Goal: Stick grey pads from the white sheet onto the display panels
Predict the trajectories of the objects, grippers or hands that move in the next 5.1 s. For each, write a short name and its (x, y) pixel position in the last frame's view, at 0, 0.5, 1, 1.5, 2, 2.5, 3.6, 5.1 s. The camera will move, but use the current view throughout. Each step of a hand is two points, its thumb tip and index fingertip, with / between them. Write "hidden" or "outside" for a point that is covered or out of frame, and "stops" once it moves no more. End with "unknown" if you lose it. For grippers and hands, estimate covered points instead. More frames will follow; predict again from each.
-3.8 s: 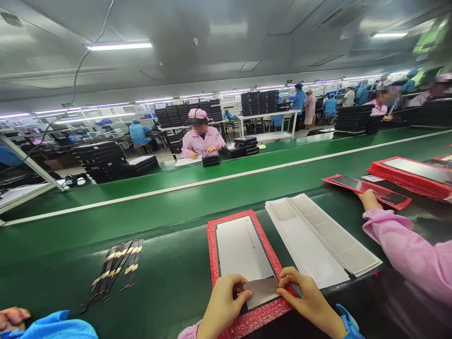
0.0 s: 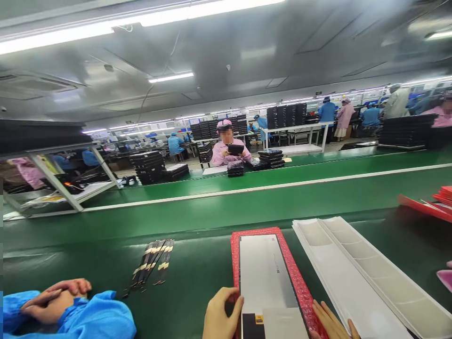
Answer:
display panel on red bubble wrap: (268, 287) (267, 286) (211, 285) (115, 261) stops
grey adhesive pad: (315, 234) (315, 234) (315, 234) (315, 234) (315, 234) (316, 227) stops
left hand: (242, 296)/(241, 290) (239, 276)/(239, 284) (188, 281)/(188, 287) (283, 253)/(282, 244) (304, 229)/(301, 228) (306, 225)/(307, 228) (315, 229)/(310, 235) (314, 231)/(308, 235)

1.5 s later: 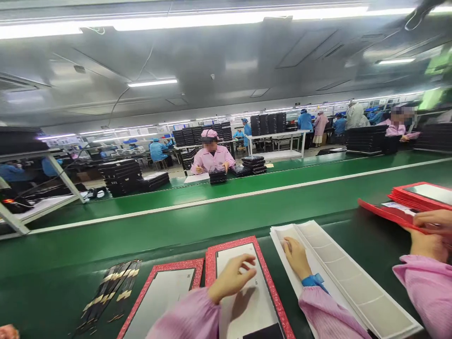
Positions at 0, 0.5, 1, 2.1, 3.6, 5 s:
left hand: (255, 269)/(256, 259) (281, 238)/(278, 237) (282, 234)/(283, 236) (289, 239)/(285, 244) (289, 240)/(284, 244) unknown

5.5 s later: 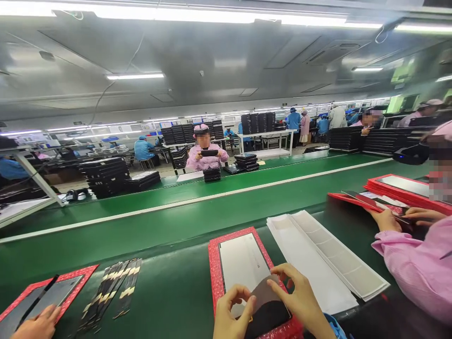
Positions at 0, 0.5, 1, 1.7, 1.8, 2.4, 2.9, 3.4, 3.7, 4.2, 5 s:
grey adhesive pad: (266, 293) (270, 307) (270, 310) (270, 311) (270, 311) (270, 310) (271, 310) (270, 308) (268, 312) (271, 307) (269, 307)
left hand: (255, 295)/(253, 302) (261, 310)/(253, 312) (261, 310)/(254, 312) (263, 312)/(254, 312) (263, 312)/(254, 311) (262, 317)/(255, 313) (260, 322)/(256, 316) (255, 311)/(251, 312) (254, 305)/(251, 312) (244, 302)/(242, 295) (221, 291)/(219, 288)
right hand: (271, 279)/(272, 276) (283, 298)/(280, 296) (288, 303)/(279, 277) (288, 303)/(278, 279) (288, 303)/(278, 280) (289, 306)/(279, 281) (289, 306)/(279, 282) outside/(261, 327) (284, 337)/(280, 310) outside/(248, 313) (251, 335)/(248, 310)

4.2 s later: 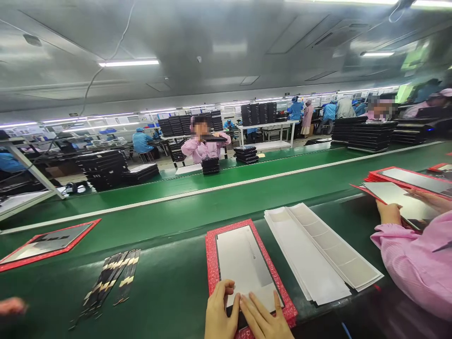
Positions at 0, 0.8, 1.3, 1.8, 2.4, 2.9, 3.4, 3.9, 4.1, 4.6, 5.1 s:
display panel on red bubble wrap: (245, 274) (245, 274) (220, 280) (113, 246) stops
grey adhesive pad: (264, 298) (263, 297) (230, 315) hidden hidden hidden hidden hidden hidden hidden hidden
left hand: (238, 293)/(237, 286) (216, 282)/(214, 278) (188, 285)/(189, 285) unknown
right hand: (245, 330)/(242, 303) (244, 323)/(242, 300) (278, 325)/(277, 296) (291, 238)/(284, 223) (278, 212)/(277, 213) stops

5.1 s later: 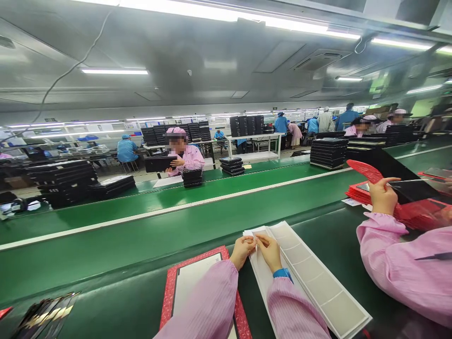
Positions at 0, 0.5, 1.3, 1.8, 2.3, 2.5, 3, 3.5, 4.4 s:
grey adhesive pad: (261, 234) (261, 234) (260, 235) (260, 234) (260, 234) (258, 237) (276, 220) (240, 309) outside
left hand: (253, 236)/(255, 235) (254, 236)/(256, 236) (257, 243)/(247, 241) (257, 244)/(247, 242) (255, 244)/(246, 243) (251, 246)/(248, 242) (256, 253)/(260, 248) (242, 303)/(239, 314) outside
right hand: (256, 238)/(255, 235) (257, 235)/(256, 233) (283, 222)/(281, 218) (262, 233)/(261, 229) (257, 239)/(258, 234) (258, 238)/(259, 232) (282, 219)/(284, 209) (252, 328)/(244, 321) outside

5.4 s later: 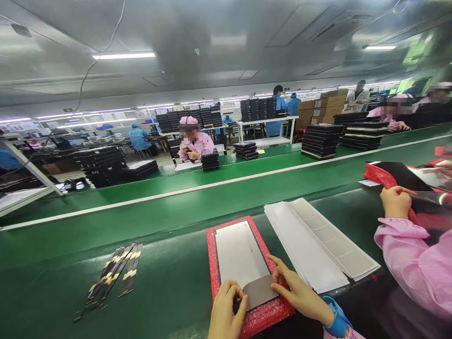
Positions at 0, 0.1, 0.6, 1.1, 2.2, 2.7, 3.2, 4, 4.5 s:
grey adhesive pad: (259, 291) (259, 291) (259, 290) (259, 290) (259, 291) (257, 291) (256, 291) (267, 287) (260, 287)
left hand: (248, 292)/(244, 304) (247, 292)/(244, 304) (247, 292)/(244, 303) (245, 294)/(245, 303) (253, 303)/(240, 294) (242, 294)/(238, 288) (241, 295)/(235, 282) (257, 300)/(262, 283) (266, 295)/(270, 280)
right hand: (276, 283)/(268, 255) (276, 283)/(267, 255) (275, 283)/(266, 257) (275, 284)/(267, 259) (276, 288)/(271, 261) (269, 281)/(273, 252) (261, 286)/(266, 255) (273, 267)/(272, 250) (276, 265)/(274, 253)

